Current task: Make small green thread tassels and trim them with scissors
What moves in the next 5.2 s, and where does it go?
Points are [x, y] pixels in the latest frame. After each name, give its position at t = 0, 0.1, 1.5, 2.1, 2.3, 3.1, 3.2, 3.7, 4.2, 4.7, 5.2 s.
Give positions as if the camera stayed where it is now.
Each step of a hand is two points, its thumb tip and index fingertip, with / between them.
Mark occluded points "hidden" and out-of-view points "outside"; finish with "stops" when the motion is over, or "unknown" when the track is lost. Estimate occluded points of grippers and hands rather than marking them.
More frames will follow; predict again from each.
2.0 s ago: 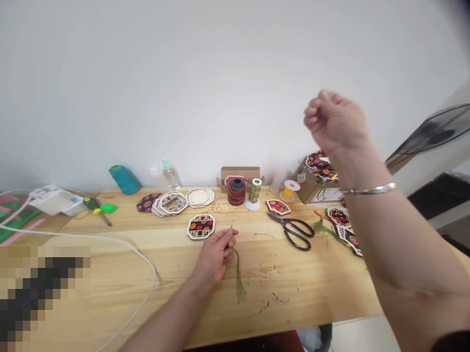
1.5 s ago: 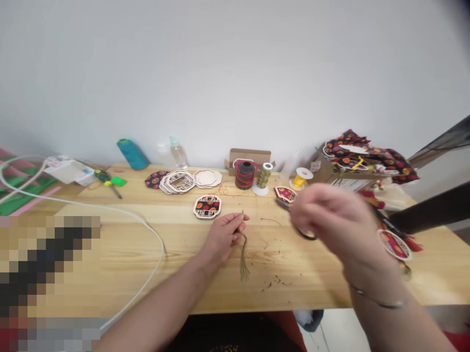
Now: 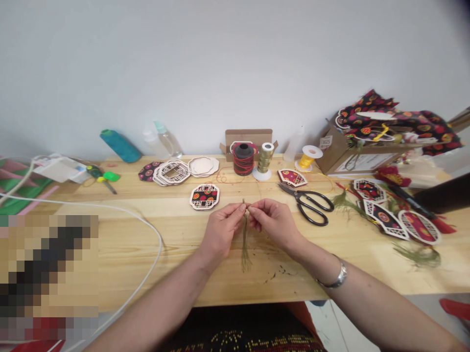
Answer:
green thread tassel: [245, 237] [245, 237] [245, 237] [245, 245] [245, 246] [248, 241] [247, 241] [266, 199] [296, 189] [250, 210] [249, 205]
left hand: [251, 205]/[252, 210] [251, 205]/[253, 210] [251, 208]/[255, 213] [255, 213]/[257, 227] [253, 211]/[259, 218] [255, 213]/[253, 225] [256, 214]/[256, 223] [255, 211]/[257, 216] [253, 212]/[257, 217] [253, 210]/[251, 218] [249, 208]/[250, 213]
right hand: [248, 207]/[251, 213] [247, 207]/[250, 214] [253, 205]/[251, 202] [254, 209]/[257, 214] [255, 203]/[261, 209] [253, 210]/[252, 212] [253, 209]/[255, 214] [287, 177]/[292, 187] [296, 172]/[298, 179] [255, 223]/[247, 225] [249, 235]/[242, 238]

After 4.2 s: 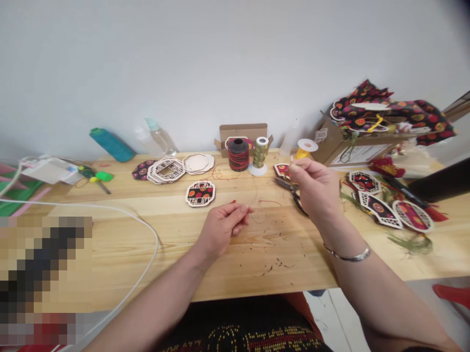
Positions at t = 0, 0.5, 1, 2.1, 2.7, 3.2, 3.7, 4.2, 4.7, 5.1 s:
green thread tassel: [290, 183] [245, 206] [244, 200] [234, 228] [229, 248] [229, 249] [232, 250] [228, 247] [228, 246] [227, 242]
black scissors: [297, 196] [297, 196] [297, 196] [297, 196] [297, 196] [297, 196] [297, 196] [297, 196] [301, 195] [289, 187]
left hand: [248, 208]/[252, 212] [247, 205]/[246, 213] [244, 203]/[246, 208] [245, 202]/[246, 208] [249, 206]/[245, 216] [254, 215]/[258, 219] [251, 213]/[255, 215] [246, 207]/[248, 211] [244, 203]/[245, 206] [241, 201]/[242, 203]
right hand: [289, 165]/[292, 172] [250, 217]/[242, 220] [244, 229]/[237, 233] [230, 274]/[231, 274] [247, 213]/[241, 193] [247, 211]/[249, 214] [247, 208]/[251, 213] [294, 188]/[294, 190] [306, 197]/[307, 197] [293, 193]/[296, 188]

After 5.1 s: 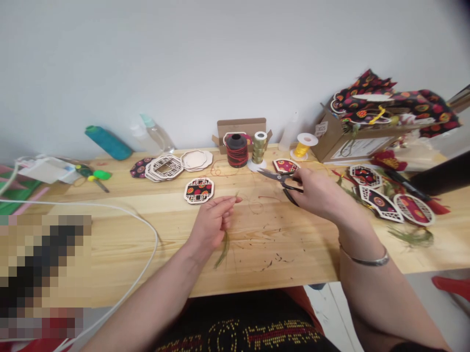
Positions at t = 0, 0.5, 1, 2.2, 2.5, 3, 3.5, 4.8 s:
black scissors: [287, 182] [275, 211] [272, 213] [270, 209] [272, 235] [289, 199] [302, 197] [306, 195]
right hand: [292, 189]/[295, 184] [265, 205]/[270, 227] [260, 206]/[267, 231] [260, 213]/[277, 223] [274, 263]/[282, 247] [277, 202]/[296, 206] [305, 199]/[311, 201] [310, 200]/[317, 199]

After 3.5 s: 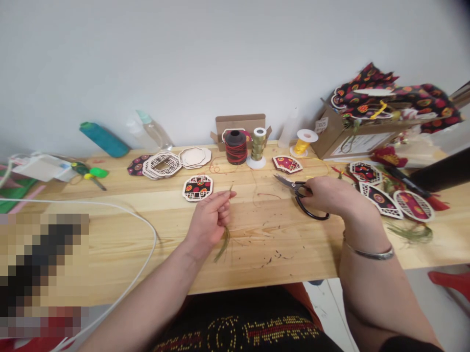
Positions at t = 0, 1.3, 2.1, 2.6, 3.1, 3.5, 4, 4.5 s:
left hand: [232, 192]/[235, 195] [235, 194]/[236, 196] [237, 194]/[238, 198] [239, 195]/[242, 197] [238, 195]/[240, 199] [242, 196]/[245, 199] [243, 199]/[246, 202] [244, 199]/[245, 206]
right hand: [304, 196]/[311, 198] [309, 197]/[317, 196] [240, 198]/[239, 193] [237, 203]/[236, 202] [239, 230]/[240, 232] [240, 197]/[244, 198] [239, 195]/[245, 197] [240, 193]/[246, 195]

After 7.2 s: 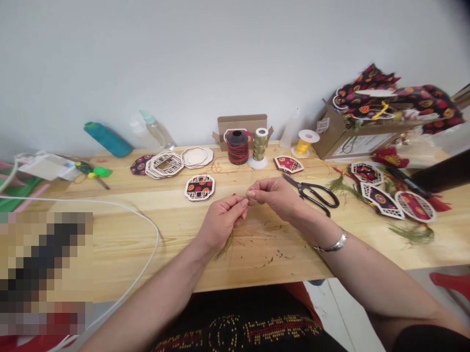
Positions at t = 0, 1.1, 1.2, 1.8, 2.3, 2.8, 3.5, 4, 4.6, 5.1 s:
green thread tassel: [229, 238] [271, 181] [264, 184] [254, 192] [246, 198] [236, 223] [233, 226] [231, 239] stops
black scissors: [310, 193] [310, 193] [310, 193] [310, 193] [310, 193] [310, 193] [310, 193] [310, 193] [307, 192] [283, 206]
left hand: [249, 201]/[252, 207] [252, 206]/[257, 207] [256, 208]/[264, 216] [247, 203]/[244, 208] [246, 198]/[248, 206] [246, 197]/[247, 205] [246, 199]/[245, 203] [243, 195]/[242, 201] [243, 195]/[245, 201] [241, 194]/[242, 197]
right hand: [245, 193]/[250, 199] [272, 163]/[278, 171] [264, 171]/[270, 179] [239, 219]/[245, 222] [229, 247]/[235, 247] [227, 281]/[229, 279] [227, 294]/[236, 283] [284, 193]/[288, 194] [314, 195]/[314, 191] [284, 207]/[275, 219]

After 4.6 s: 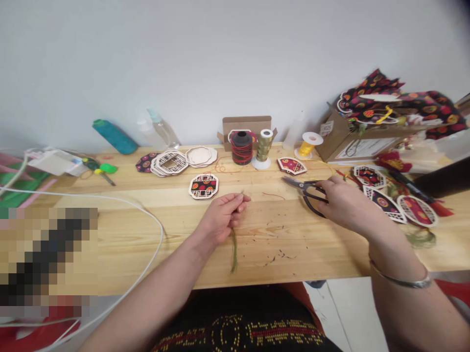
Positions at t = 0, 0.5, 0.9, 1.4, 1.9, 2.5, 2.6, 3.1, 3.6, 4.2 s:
green thread tassel: [234, 239] [233, 236] [233, 237] [235, 237] [235, 238] [235, 238] [234, 238] [232, 234] [232, 233] [230, 228]
black scissors: [309, 193] [288, 205] [286, 209] [282, 209] [280, 208] [279, 207] [279, 207] [283, 240] [312, 197] [302, 190]
left hand: [246, 195]/[248, 200] [244, 193]/[245, 196] [243, 194]/[245, 199] [249, 198]/[253, 203] [249, 198]/[253, 203] [250, 198]/[253, 203] [250, 198]/[253, 203] [237, 189]/[239, 192] [237, 189]/[237, 192] [226, 185]/[227, 186]
right hand: [316, 196]/[316, 193] [288, 206]/[278, 219] [275, 215]/[286, 225] [272, 214]/[278, 225] [271, 214]/[277, 224] [269, 214]/[286, 221] [270, 214]/[284, 222] [285, 269]/[292, 249] [305, 200]/[319, 204] [309, 195]/[303, 195]

